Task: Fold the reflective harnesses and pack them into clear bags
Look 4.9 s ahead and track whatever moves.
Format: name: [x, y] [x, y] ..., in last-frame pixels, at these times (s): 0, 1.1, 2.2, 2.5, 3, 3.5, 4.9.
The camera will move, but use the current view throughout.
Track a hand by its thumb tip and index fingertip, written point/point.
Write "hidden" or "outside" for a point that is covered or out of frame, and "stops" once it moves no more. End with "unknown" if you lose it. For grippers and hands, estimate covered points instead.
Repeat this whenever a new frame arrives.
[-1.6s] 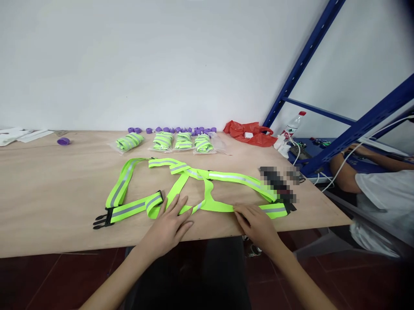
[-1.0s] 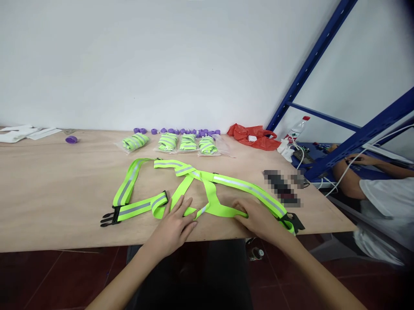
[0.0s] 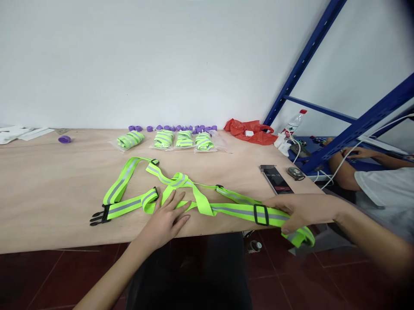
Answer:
left hand: [188, 216]/[193, 203] [189, 213]/[197, 207] [251, 195]/[253, 194] [249, 195]/[249, 192] [244, 200]/[247, 200] [240, 212]/[245, 204] [182, 213]/[195, 206]
right hand: [272, 214]/[269, 209] [283, 186]/[282, 180] [257, 196]/[253, 184] [268, 187]/[268, 186] [268, 187]/[258, 178] [262, 169]/[254, 168] [226, 198]/[218, 186]

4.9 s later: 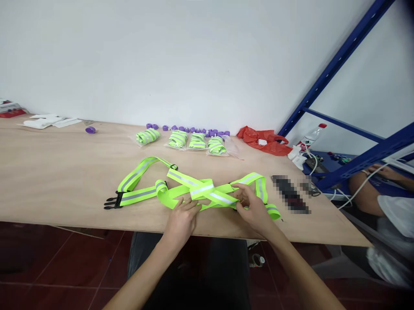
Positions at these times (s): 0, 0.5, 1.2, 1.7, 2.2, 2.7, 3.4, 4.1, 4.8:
neon green reflective harness: [199, 189] [201, 189] [200, 189] [200, 191] [199, 189] [200, 190] [200, 192] [194, 187] [204, 179]
left hand: [191, 211]/[203, 207] [208, 223]/[211, 205] [208, 223]/[209, 204] [207, 223]/[213, 204] [202, 210]/[207, 204] [202, 208]/[208, 206] [206, 226]/[212, 209] [210, 231]/[218, 218] [209, 237]/[218, 221]
right hand: [236, 202]/[229, 190] [233, 195]/[234, 196] [229, 206]/[223, 194] [225, 198]/[225, 201] [231, 190]/[232, 192] [225, 208]/[225, 206] [227, 206]/[225, 209] [221, 173]/[209, 170] [228, 139]/[219, 153]

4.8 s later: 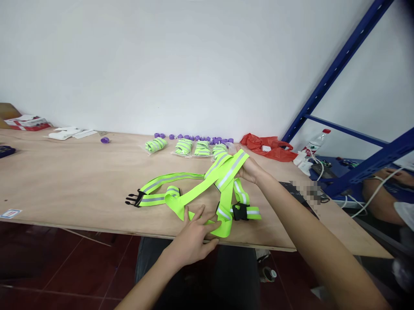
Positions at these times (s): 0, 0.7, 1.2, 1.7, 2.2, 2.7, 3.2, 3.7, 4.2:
neon green reflective harness: [210, 184] [213, 187] [215, 190] [214, 186] [210, 191] [214, 178] [201, 180] [202, 182] [210, 180]
left hand: [217, 241]/[225, 226] [221, 173]/[220, 161] [218, 159]/[214, 159] [208, 167]/[208, 162] [205, 170]/[210, 172] [197, 149]/[198, 152] [186, 135]/[185, 132] [185, 193]/[184, 195] [187, 196]/[191, 196]
right hand: [232, 147]/[224, 159] [231, 154]/[220, 164] [221, 184]/[214, 172] [219, 175]/[215, 171] [221, 182]/[210, 174] [224, 164]/[230, 163] [233, 195]/[233, 187] [226, 210]/[223, 201] [250, 166]/[249, 168]

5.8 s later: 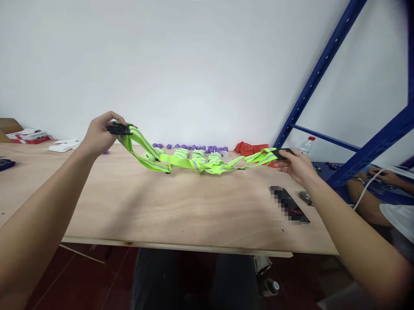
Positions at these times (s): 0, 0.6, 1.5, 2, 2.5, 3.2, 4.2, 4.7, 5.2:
neon green reflective harness: [197, 162] [202, 183] [204, 188] [206, 196] [208, 202] [199, 200] [202, 207] [210, 203] [209, 204]
right hand: [278, 154]/[279, 154] [277, 219]/[282, 219] [234, 175]/[232, 178] [232, 215]/[230, 202] [233, 216]/[231, 218] [213, 191]/[213, 194] [213, 204]/[217, 201] [222, 218]/[224, 219] [226, 218]/[225, 221]

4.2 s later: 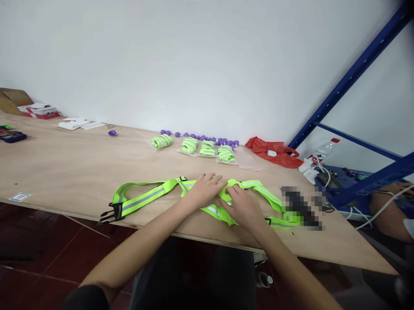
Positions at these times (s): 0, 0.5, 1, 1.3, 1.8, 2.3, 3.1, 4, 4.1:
neon green reflective harness: [210, 200] [220, 197] [219, 198] [217, 192] [217, 187] [218, 183] [216, 188] [233, 181] [232, 183]
left hand: [218, 193]/[226, 185] [222, 180]/[219, 183] [223, 185]/[226, 179] [226, 202]/[232, 194] [216, 164]/[215, 160] [201, 152]/[210, 146] [198, 157]/[199, 158] [232, 149]/[227, 135] [232, 151]/[220, 132]
right hand: [222, 199]/[227, 196] [230, 213]/[232, 214] [236, 214]/[234, 217] [236, 216]/[233, 217] [234, 216]/[233, 221] [234, 216]/[236, 223] [236, 217]/[238, 224] stops

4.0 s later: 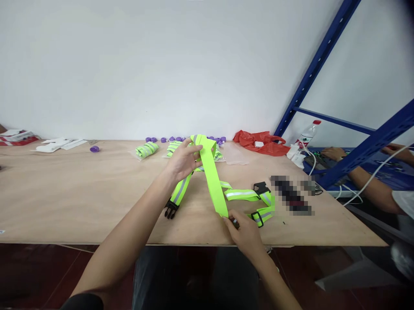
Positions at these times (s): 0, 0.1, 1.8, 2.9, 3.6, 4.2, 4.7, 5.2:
neon green reflective harness: [213, 181] [214, 182] [205, 199] [212, 188] [201, 201] [208, 186] [210, 188] [210, 189]
left hand: [204, 149]/[200, 135] [206, 151]/[195, 133] [200, 161]/[201, 182] [186, 148]/[188, 150] [190, 159]/[190, 160] [179, 153]/[179, 159] [184, 155]/[183, 156] [190, 154]/[184, 158]
right hand: [225, 216]/[228, 223] [225, 216]/[228, 223] [219, 198]/[218, 198] [218, 166]/[214, 163] [204, 186]/[195, 186] [225, 141]/[229, 142] [241, 132]/[244, 137] [235, 159]/[239, 163]

